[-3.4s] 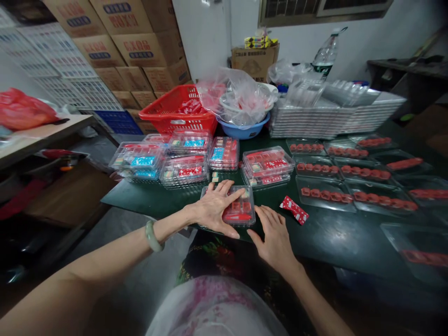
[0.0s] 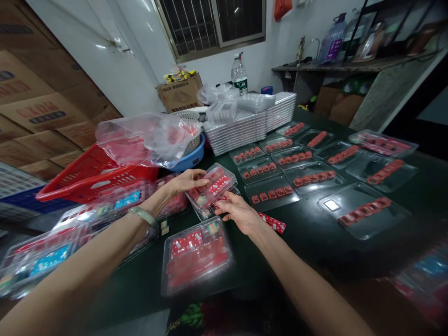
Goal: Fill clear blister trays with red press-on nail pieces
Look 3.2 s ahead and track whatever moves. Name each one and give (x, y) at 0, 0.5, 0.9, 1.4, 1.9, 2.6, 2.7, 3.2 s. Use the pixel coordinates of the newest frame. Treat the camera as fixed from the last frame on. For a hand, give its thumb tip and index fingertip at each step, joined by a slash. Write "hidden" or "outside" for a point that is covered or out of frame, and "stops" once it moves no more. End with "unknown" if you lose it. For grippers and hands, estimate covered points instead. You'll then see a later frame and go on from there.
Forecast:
small red patterned packet: (272, 223) (272, 223) (272, 223) (272, 223) (260, 225) (192, 195) (190, 197) (190, 185)
clear blister tray of red nails: (212, 186) (215, 191) (208, 186) (195, 172) (176, 188) (161, 194) (160, 193) (157, 194)
left hand: (211, 182)/(212, 175) (215, 206)/(217, 171) (209, 198)/(212, 169) (195, 186)/(201, 159) (161, 211)/(177, 175) (140, 221)/(158, 182) stops
right hand: (218, 203)/(217, 197) (220, 207)/(218, 203) (236, 214)/(233, 208) (242, 219)/(238, 209) (270, 224)/(266, 219) (205, 191)/(208, 193) (204, 192)/(207, 194) (205, 180)/(204, 181)

